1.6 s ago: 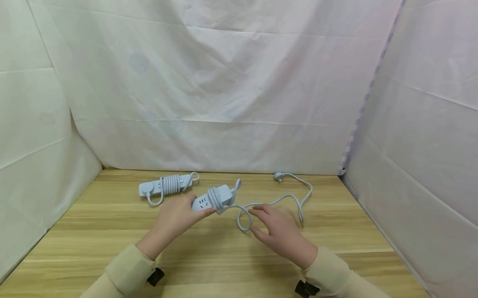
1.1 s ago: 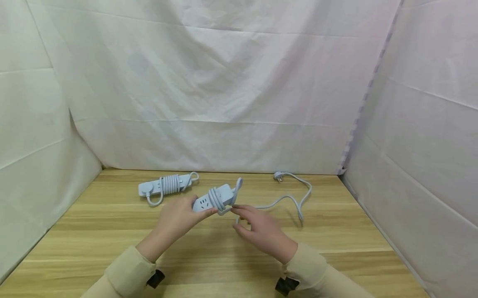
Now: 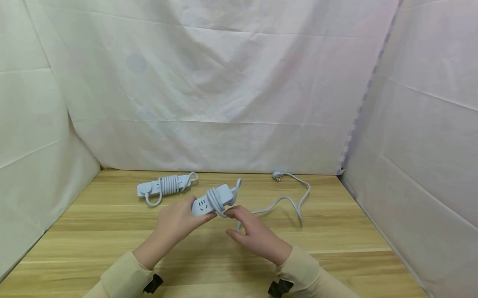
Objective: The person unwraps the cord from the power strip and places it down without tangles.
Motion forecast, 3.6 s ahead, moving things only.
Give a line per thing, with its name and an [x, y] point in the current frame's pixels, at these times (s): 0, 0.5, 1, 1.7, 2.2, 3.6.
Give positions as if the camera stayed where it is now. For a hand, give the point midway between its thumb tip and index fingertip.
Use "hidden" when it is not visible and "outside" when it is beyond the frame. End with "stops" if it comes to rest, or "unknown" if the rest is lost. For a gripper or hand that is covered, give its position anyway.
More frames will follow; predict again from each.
white power strip with cord: [205, 204] [198, 204] [198, 213] [204, 227] [205, 222] [190, 208]
left hand: [204, 215] [197, 213] [194, 223] [201, 237] [204, 232] [195, 206]
right hand: [224, 225] [227, 217] [232, 212] [238, 208] [245, 210] [249, 216]

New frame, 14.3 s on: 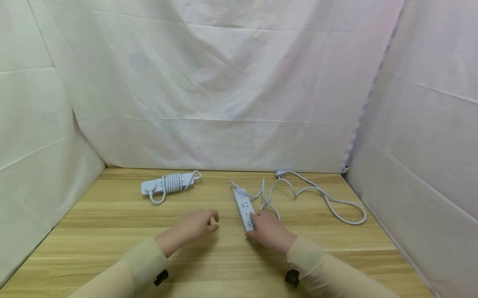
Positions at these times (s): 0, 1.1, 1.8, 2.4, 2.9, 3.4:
white power strip with cord: [246, 210] [262, 194] [265, 189] [266, 184] stops
left hand: [217, 228] [189, 223] [179, 223] [176, 219] [174, 217] [169, 216]
right hand: [249, 229] [277, 207] [286, 198] [289, 192] stops

